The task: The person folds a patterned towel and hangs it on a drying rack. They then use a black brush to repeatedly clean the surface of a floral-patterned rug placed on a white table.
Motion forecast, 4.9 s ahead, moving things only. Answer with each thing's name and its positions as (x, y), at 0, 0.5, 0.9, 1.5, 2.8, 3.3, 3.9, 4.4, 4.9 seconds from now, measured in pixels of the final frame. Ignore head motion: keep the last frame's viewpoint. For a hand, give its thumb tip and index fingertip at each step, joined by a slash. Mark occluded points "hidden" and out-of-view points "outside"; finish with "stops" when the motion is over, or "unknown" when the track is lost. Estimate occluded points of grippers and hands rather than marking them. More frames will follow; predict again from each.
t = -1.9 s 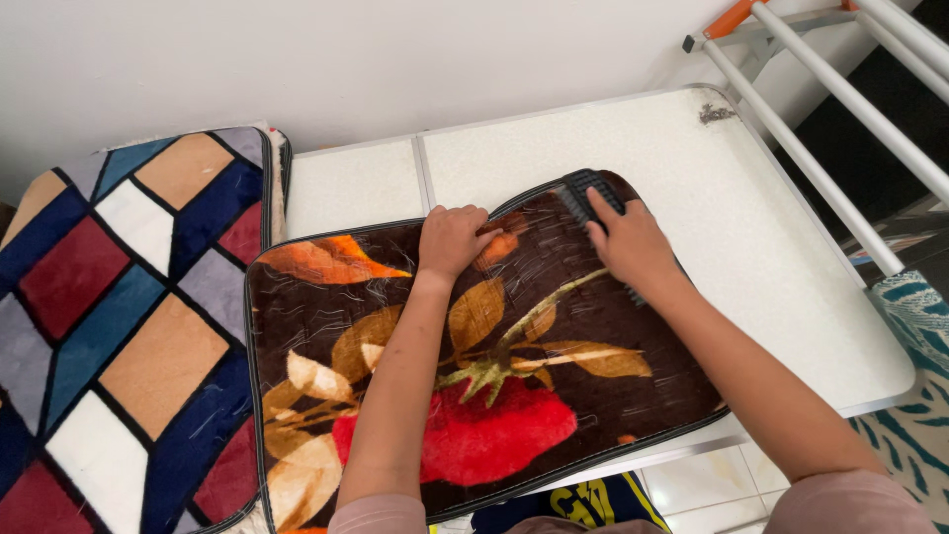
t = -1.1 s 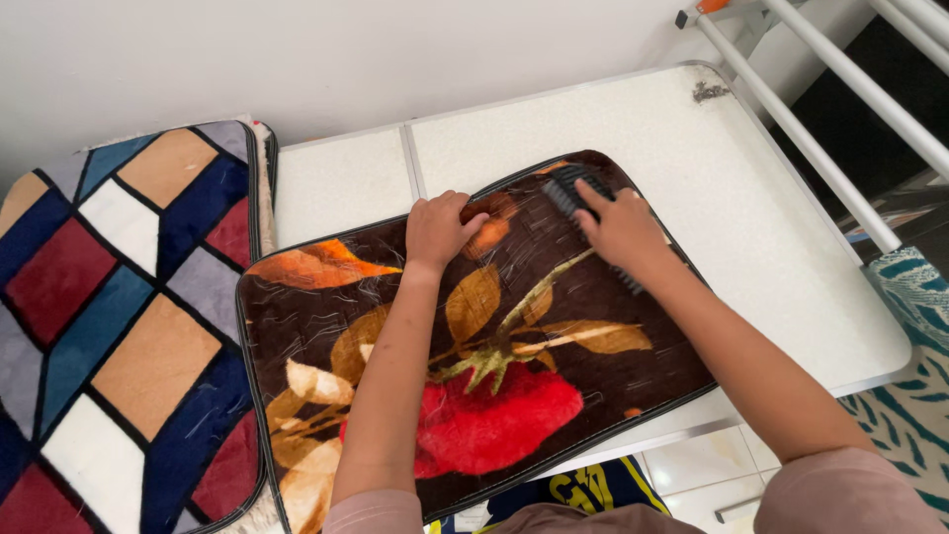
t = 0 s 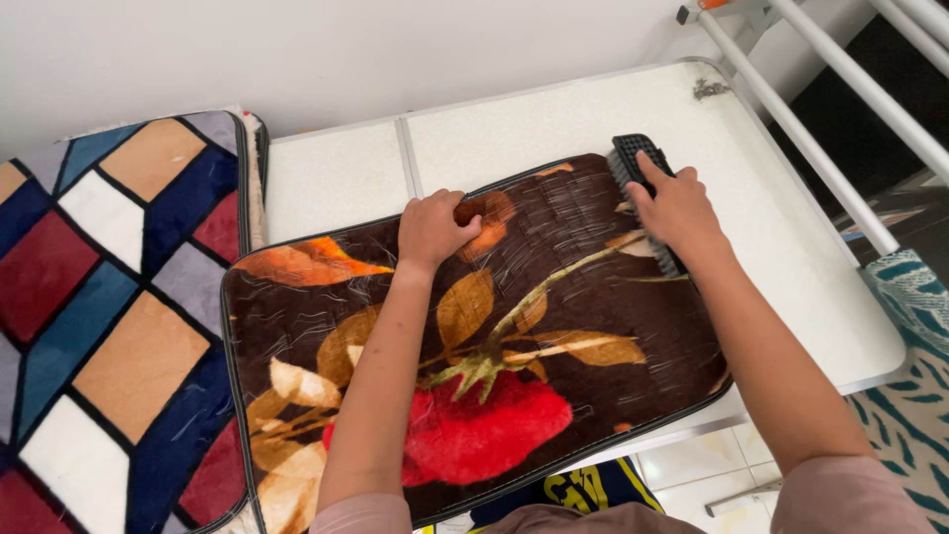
black scrub brush: (652, 205) (589, 261) (701, 221) (638, 239) (665, 251) (530, 343) (625, 293) (645, 287) (550, 338)
right hand: (629, 185)/(641, 151) (555, 260)/(552, 226) (671, 200)/(683, 170) (614, 227)/(616, 194) (638, 239)/(649, 205) (510, 368)/(500, 325) (599, 297)/(609, 255) (619, 283)/(628, 245) (532, 368)/(528, 319)

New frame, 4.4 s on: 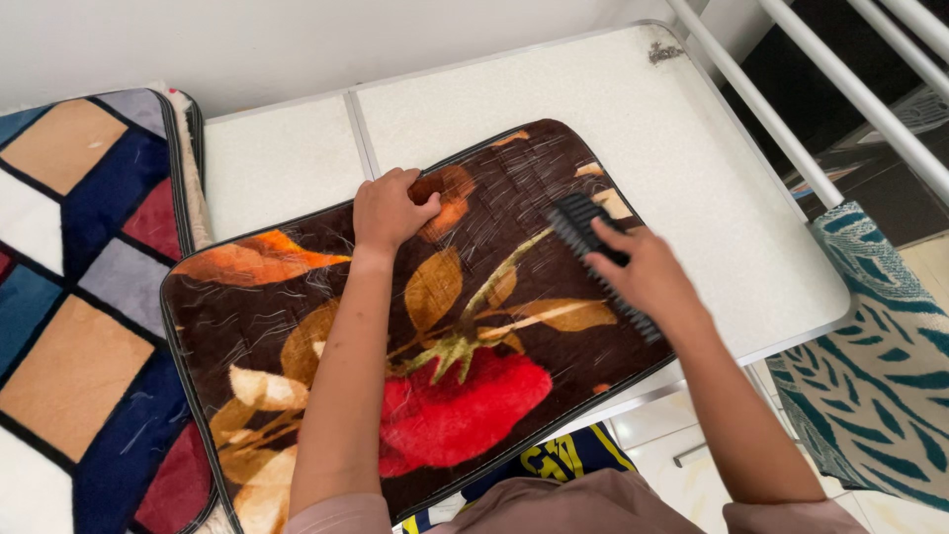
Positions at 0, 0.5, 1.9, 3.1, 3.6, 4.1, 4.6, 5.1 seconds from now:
brown floral rug: (433, 328) (433, 328) (428, 301) (407, 233) (403, 237) (405, 228) (408, 227) (413, 235)
black scrub brush: (612, 264) (521, 321) (631, 226) (508, 187) (549, 202) (544, 200) (555, 181) (483, 214)
left hand: (436, 196)/(415, 177) (436, 196)/(417, 177) (435, 172)/(417, 148) (411, 152)/(374, 115) (403, 148)/(371, 110) (395, 94)/(359, 99) (402, 90)/(361, 139) (404, 96)/(366, 148)
right hand: (587, 261)/(595, 222) (504, 354)/(497, 304) (604, 222)/(619, 180) (485, 202)/(482, 148) (525, 201)/(522, 154) (521, 210)/(519, 153) (535, 190)/(529, 141) (469, 244)/(441, 199)

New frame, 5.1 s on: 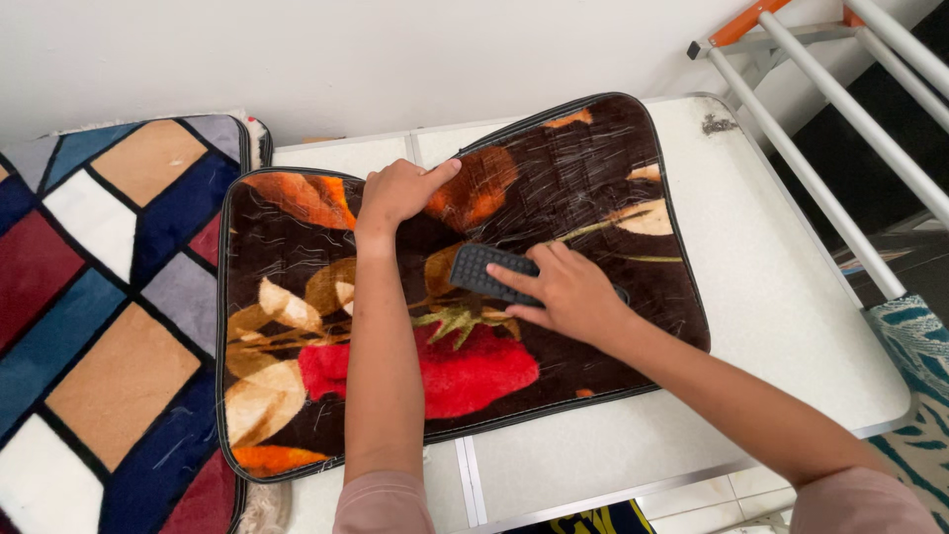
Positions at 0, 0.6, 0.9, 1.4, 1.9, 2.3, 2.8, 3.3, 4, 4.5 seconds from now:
black scrub brush: (526, 285) (576, 219) (566, 227) (592, 221) (602, 204) (547, 235) (683, 187) (589, 210) (609, 213) (645, 216)
left hand: (460, 167)/(418, 210) (458, 177)/(426, 215) (445, 184)/(442, 191) (459, 224)/(447, 205) (474, 236)/(447, 226) (474, 238)/(458, 216) (476, 239)/(449, 237) stops
right hand: (509, 312)/(487, 266) (551, 245)/(552, 191) (539, 243)/(535, 191) (571, 235)/(581, 182) (573, 217)/(582, 164) (521, 261)/(524, 204) (656, 175)/(688, 131) (561, 223)/(572, 172) (580, 224)/(596, 175) (625, 214)/(653, 167)

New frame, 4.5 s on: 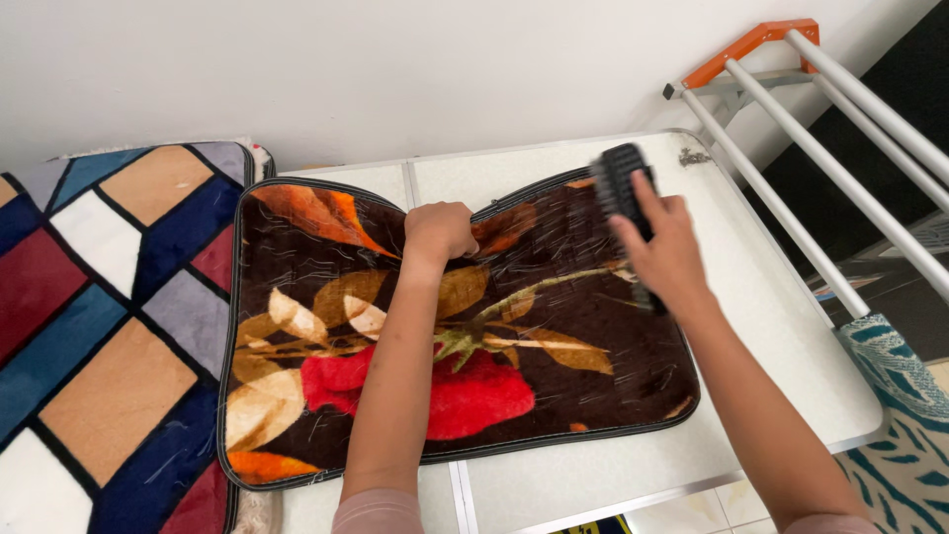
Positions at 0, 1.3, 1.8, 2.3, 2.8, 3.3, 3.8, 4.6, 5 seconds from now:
black scrub brush: (635, 225) (665, 201) (600, 228) (601, 215) (652, 210) (579, 222) (674, 210) (598, 197) (586, 217)
left hand: (475, 252)/(452, 247) (478, 255)/(454, 248) (477, 256)/(451, 251) (476, 255)/(454, 248) (475, 255)/(449, 253) (475, 258)/(450, 250) (473, 256)/(448, 249) (460, 238)/(459, 250) (465, 233)/(467, 246)
right hand: (616, 224)/(640, 181) (644, 192)/(669, 149) (577, 237)/(586, 192) (575, 234)/(587, 181) (628, 204)/(648, 163) (550, 234)/(559, 184) (651, 202)/(683, 158) (573, 191)/(585, 160) (566, 208)/(577, 179)

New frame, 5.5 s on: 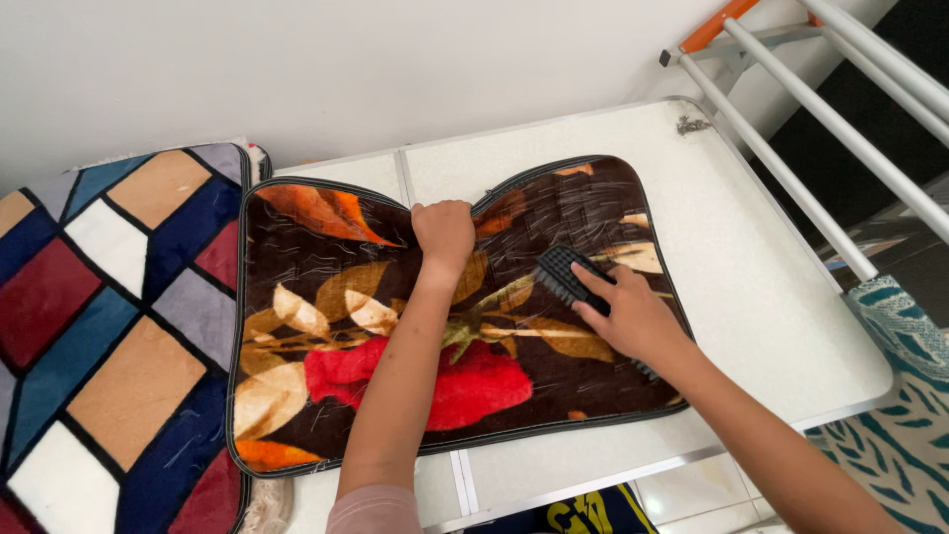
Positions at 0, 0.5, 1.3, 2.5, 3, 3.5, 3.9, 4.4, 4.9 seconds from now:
brown floral rug: (451, 310) (452, 311) (453, 316) (539, 312) (540, 321) (540, 321) (541, 298) stops
black scrub brush: (602, 309) (650, 273) (675, 235) (687, 318) (564, 362) (424, 356) (421, 362) (425, 370) (467, 367)
left hand: (455, 215)/(456, 230) (448, 219)/(452, 229) (447, 222)/(450, 234) (422, 275)/(417, 274) (548, 404)/(588, 430) (454, 349)/(406, 312) (457, 354)/(387, 320) (459, 371)/(410, 325) (496, 375)/(481, 309)
right hand: (573, 311)/(574, 267) (621, 271)/(632, 230) (645, 230)/(666, 191) (663, 311)/(666, 249) (547, 374)/(536, 302) (474, 352)/(440, 275) (439, 230)/(459, 198) (464, 211)/(493, 192) (477, 216)/(499, 210)

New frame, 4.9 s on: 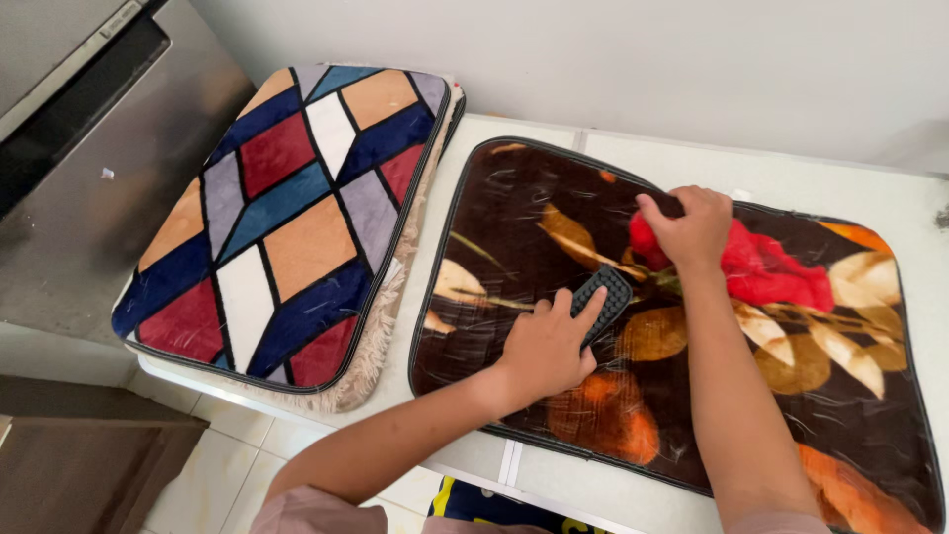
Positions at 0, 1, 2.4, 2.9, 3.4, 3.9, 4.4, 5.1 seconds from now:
brown floral rug: (660, 309) (676, 317) (675, 318) (680, 319) stops
black scrub brush: (564, 332) (532, 274) (580, 297) (442, 244) (527, 292) (421, 213) (556, 277) (433, 224)
left hand: (587, 354)/(602, 286) (563, 277)/(564, 229) (614, 306)/(620, 243) (468, 237)/(459, 184) (558, 294)/(567, 243) (450, 212)/(444, 160) (591, 295)/(614, 259) (462, 218)/(454, 179)
right hand: (640, 199)/(667, 201) (666, 201)/(690, 200) (666, 198)/(688, 198) (669, 203)/(689, 200) (674, 201)/(693, 197) stops

